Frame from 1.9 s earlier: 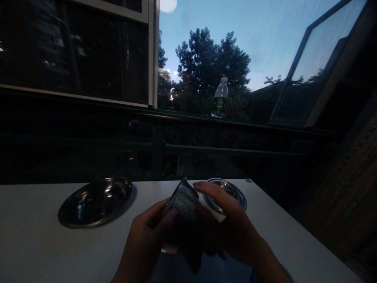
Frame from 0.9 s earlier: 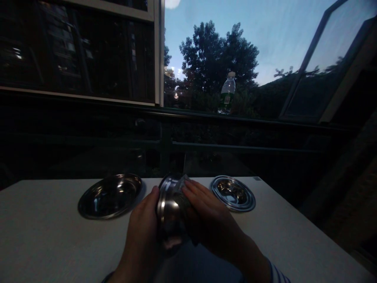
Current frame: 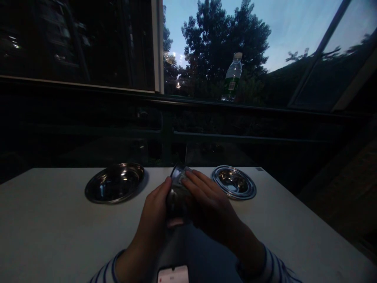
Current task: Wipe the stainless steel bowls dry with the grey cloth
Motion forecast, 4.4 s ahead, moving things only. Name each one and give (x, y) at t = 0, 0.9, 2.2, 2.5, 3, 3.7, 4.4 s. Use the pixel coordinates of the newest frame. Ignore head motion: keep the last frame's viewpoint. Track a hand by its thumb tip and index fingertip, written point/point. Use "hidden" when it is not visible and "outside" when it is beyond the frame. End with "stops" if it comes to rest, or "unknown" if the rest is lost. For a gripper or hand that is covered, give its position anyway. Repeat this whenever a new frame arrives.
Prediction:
small stainless steel bowl: (177, 197) (168, 182) (178, 197) (175, 194) (170, 187) (169, 181) (180, 194)
grey cloth: (184, 191) (173, 173) (187, 192) (182, 194) (173, 188) (170, 186) (189, 190)
left hand: (173, 178)/(181, 185) (167, 172)/(176, 175) (176, 179)/(182, 180) (172, 178)/(179, 179) (164, 174)/(169, 173) (162, 172)/(170, 174) (173, 179)/(177, 195)
right hand: (187, 200)/(181, 182) (176, 181)/(169, 166) (189, 183)/(182, 170) (184, 189)/(177, 175) (172, 207)/(161, 193) (175, 201)/(164, 186) (195, 180)/(188, 167)

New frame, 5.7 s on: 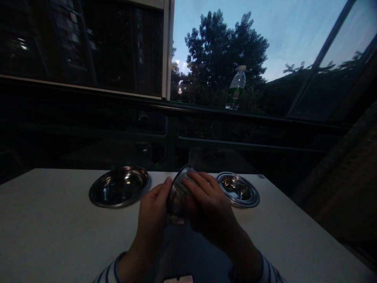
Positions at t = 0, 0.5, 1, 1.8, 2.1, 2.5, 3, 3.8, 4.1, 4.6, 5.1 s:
small stainless steel bowl: (179, 196) (180, 195) (181, 200) (181, 199) (180, 198) (179, 198) (180, 203) (180, 197) (177, 192) (170, 181) (171, 179)
grey cloth: (186, 194) (193, 202) (192, 195) (195, 196) (208, 197) (183, 194) (192, 190) (200, 179) (202, 182) (197, 187) (194, 189)
left hand: (174, 180)/(178, 188) (172, 178)/(173, 192) (174, 180)/(175, 198) (175, 180)/(177, 196) unknown
right hand: (189, 195)/(182, 180) (190, 194)/(184, 181) (190, 193)/(184, 180) (193, 191)/(185, 177) (208, 177)/(200, 170) (180, 210)/(169, 194) (194, 192)/(184, 180) (205, 186)/(195, 169) (206, 187)/(198, 167) (201, 185)/(199, 164) (199, 190)/(203, 168)

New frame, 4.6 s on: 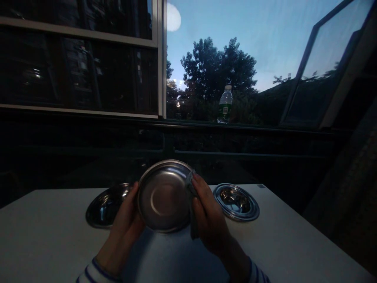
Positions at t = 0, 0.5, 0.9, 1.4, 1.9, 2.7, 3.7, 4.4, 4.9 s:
small stainless steel bowl: (167, 197) (168, 194) (165, 194) (166, 192) (167, 193) (176, 208) hidden (172, 216) (170, 201)
grey cloth: (193, 201) (190, 204) (184, 206) (180, 203) (175, 208) (177, 203) (207, 205) (181, 205) (200, 203)
left hand: (144, 186)/(151, 182) (147, 188)/(152, 182) (144, 189)/(149, 181) (145, 186)/(150, 178) (147, 185)/(153, 182) (171, 192)/(178, 194) unknown
right hand: (197, 200)/(193, 178) (195, 205)/(197, 182) (188, 210)/(193, 186) (182, 223)/(175, 205) (179, 233)/(166, 222) (182, 220)/(172, 202) (205, 187)/(196, 182) (185, 216)/(174, 200) (205, 193)/(201, 177)

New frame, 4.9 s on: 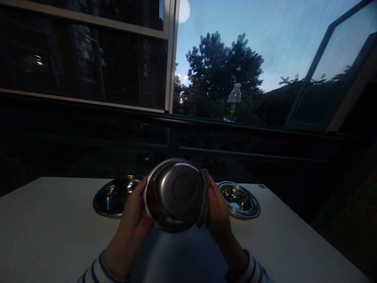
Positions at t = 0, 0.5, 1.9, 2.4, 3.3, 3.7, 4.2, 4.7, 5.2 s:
small stainless steel bowl: (175, 195) hidden hidden (183, 208) (181, 202) (180, 200) (180, 199) (178, 197) (175, 193)
grey cloth: (204, 198) (179, 196) (178, 205) (195, 201) (173, 205) (182, 200) (183, 202) (178, 205) (174, 205)
right hand: (209, 189)/(205, 174) (183, 220)/(174, 198) (180, 234)/(165, 217) (193, 207)/(183, 192) (176, 230)/(163, 215) (184, 224)/(170, 209) (189, 220)/(175, 211) (183, 230)/(169, 216) (176, 228)/(165, 218)

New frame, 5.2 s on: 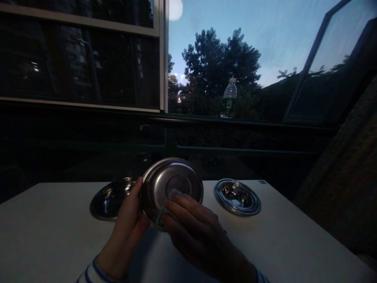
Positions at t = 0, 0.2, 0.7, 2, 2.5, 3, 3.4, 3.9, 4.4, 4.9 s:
small stainless steel bowl: (172, 193) (173, 192) (175, 190) (172, 196) (170, 194) (174, 197) (177, 198) (175, 197) (181, 202) (182, 209)
grey cloth: (170, 205) (167, 212) (170, 210) (188, 196) (184, 198) (180, 200) (168, 211) (169, 209) (173, 208) (183, 203)
left hand: (147, 181)/(155, 179) (149, 182)/(155, 182) (146, 180)/(154, 179) (146, 179)/(154, 178) (146, 179)/(153, 178) (150, 180)/(157, 180) (152, 181)/(159, 183) (154, 183)/(160, 183) (163, 184)/(167, 188) (167, 185)/(171, 189)
right hand: (172, 229)/(162, 220) (169, 235)/(159, 226) (172, 235)/(161, 228) (188, 218)/(179, 208) (189, 219)/(178, 211) (185, 221)/(174, 212) (178, 229)/(166, 220) (171, 235)/(158, 223) (169, 236)/(154, 219) (171, 227)/(163, 206)

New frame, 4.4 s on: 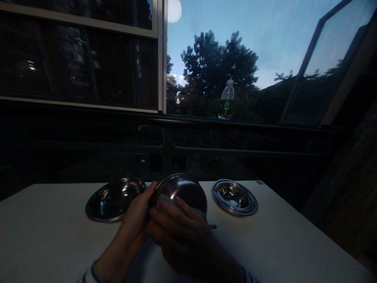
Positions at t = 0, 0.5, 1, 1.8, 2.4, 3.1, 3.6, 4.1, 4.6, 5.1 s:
small stainless steel bowl: (178, 203) (180, 210) (177, 213) (166, 197) (171, 203) (176, 212) (179, 213) (180, 206) (182, 209) (173, 200)
grey cloth: (171, 209) (181, 204) (197, 204) (183, 194) (180, 197) (193, 201) (198, 203) (178, 206) (199, 217) (205, 202)
left hand: (161, 185)/(165, 189) (165, 186)/(169, 191) (164, 188)/(169, 192) (144, 182)/(153, 177) (150, 183)/(159, 181) (162, 187)/(169, 188) (170, 187)/(175, 195) (167, 187)/(171, 201) (174, 192)/(175, 210) (150, 184)/(160, 180)
right hand: (166, 238)/(151, 221) (169, 229)/(161, 208) (194, 197)/(186, 182) (186, 209)/(177, 192) (178, 220)/(169, 196) (189, 206)/(182, 186) (195, 203)/(185, 186) (171, 235)/(163, 209) (200, 195)/(192, 179) (211, 193)/(206, 176)

